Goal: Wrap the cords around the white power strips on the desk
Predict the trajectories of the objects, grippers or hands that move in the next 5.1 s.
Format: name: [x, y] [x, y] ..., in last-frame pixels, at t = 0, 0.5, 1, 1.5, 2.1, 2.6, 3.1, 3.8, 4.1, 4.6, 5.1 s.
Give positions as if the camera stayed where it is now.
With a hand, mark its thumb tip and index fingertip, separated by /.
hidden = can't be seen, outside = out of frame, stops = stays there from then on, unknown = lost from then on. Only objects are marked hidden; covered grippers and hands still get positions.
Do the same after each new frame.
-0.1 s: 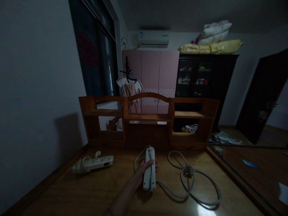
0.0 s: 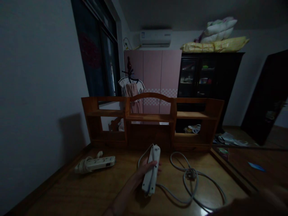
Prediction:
white power strip with gray cord: [152, 169] [160, 152] [151, 145] [140, 131] [146, 136] [148, 141] [143, 138] [161, 147] [166, 152] [153, 140] [152, 147]
left hand: [158, 161]/[157, 157] [170, 154]/[171, 141] [159, 137]/[160, 129] [146, 125]/[141, 119] [147, 125]/[150, 127] [154, 130]/[155, 131] [149, 126]/[149, 128] [168, 155]/[167, 147] [177, 161]/[176, 150] [158, 129]/[158, 131] [157, 127]/[163, 140]

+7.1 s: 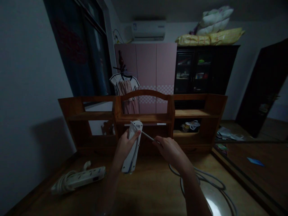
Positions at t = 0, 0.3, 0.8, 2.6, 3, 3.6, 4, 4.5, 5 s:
white power strip with gray cord: [132, 147] [134, 145] [147, 147] [138, 147] [132, 142] [150, 156] [159, 152] [178, 175] [148, 149]
left hand: [139, 132]/[137, 131] [143, 136]/[139, 133] [159, 152]/[155, 143] [144, 131]/[143, 131] [135, 128]/[133, 128] [159, 144]/[153, 138] [168, 156]/[164, 150] [195, 205]/[187, 181] [163, 152]/[157, 144]
right hand: [155, 142]/[157, 145] [156, 145]/[157, 148] [165, 147]/[163, 149] [155, 137]/[154, 140] [158, 136]/[157, 138] [161, 141]/[160, 143] [160, 146]/[162, 150] [165, 138]/[170, 148] [161, 140]/[161, 145]

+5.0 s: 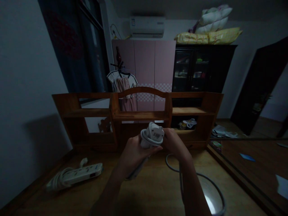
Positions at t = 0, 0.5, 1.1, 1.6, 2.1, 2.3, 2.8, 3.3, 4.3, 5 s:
left hand: [160, 148]/[154, 140] [157, 140]/[150, 132] [152, 135]/[148, 132] [152, 135]/[148, 133] [154, 135]/[152, 136] [154, 135]/[151, 134] [150, 134]/[150, 132] [139, 130]/[150, 131] [139, 129]/[149, 129] [141, 128]/[150, 129]
right hand: [158, 137]/[158, 141] [158, 134]/[155, 139] [158, 134]/[152, 134] [156, 139]/[155, 138] [157, 136]/[155, 129] [156, 137]/[154, 129] [155, 138]/[156, 135] [156, 137]/[155, 130] stops

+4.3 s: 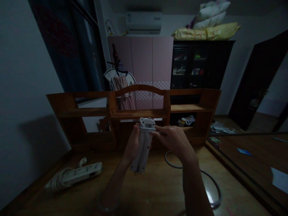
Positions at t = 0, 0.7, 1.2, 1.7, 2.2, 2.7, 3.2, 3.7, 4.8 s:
white power strip with gray cord: [143, 145] [144, 145] [149, 147] [150, 146] [150, 139] [150, 137] [149, 138] [149, 135] [148, 144]
left hand: [137, 127]/[147, 127] [139, 126]/[148, 127] [157, 139]/[158, 136] [162, 143]/[150, 124] [158, 138]/[144, 118] [158, 136]/[144, 119] [157, 136]/[145, 124] [155, 140]/[144, 121] [146, 151]/[155, 136]
right hand: [154, 134]/[152, 128] [155, 134]/[154, 127] [161, 129]/[160, 128] [162, 128]/[159, 124] [162, 128]/[160, 121] [162, 128]/[160, 120] [161, 129]/[160, 122] [161, 129]/[160, 123] [163, 137]/[161, 137]

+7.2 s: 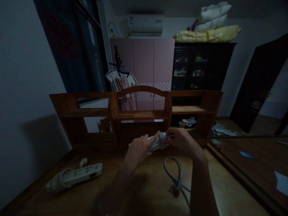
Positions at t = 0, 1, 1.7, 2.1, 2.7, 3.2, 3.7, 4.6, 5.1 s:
white power strip with gray cord: [151, 143] [167, 152] [140, 128] [141, 129] [145, 130] [143, 129] [136, 127] [150, 141] [168, 158]
left hand: [150, 151]/[159, 132] [173, 164]/[166, 131] [146, 131]/[135, 119] [146, 134]/[136, 118] [149, 135]/[140, 117] [149, 132]/[137, 117] [142, 128]/[131, 118] [150, 147]/[153, 128] [165, 168]/[170, 145]
right hand: [166, 141]/[167, 139] [166, 131]/[164, 124] [155, 130]/[154, 125] [154, 129]/[155, 118] [158, 130]/[157, 121] [159, 129]/[155, 119] [155, 133]/[156, 134] [164, 127]/[163, 128] [173, 131]/[172, 133]

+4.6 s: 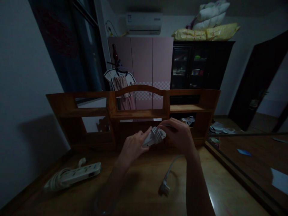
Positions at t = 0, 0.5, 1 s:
white power strip with gray cord: [148, 140] [165, 157] [155, 139]
left hand: [148, 146]/[151, 127] [162, 167]/[167, 143] [159, 145]/[152, 121]
right hand: [161, 127]/[160, 127] [170, 130]/[170, 132] [164, 128]/[161, 129]

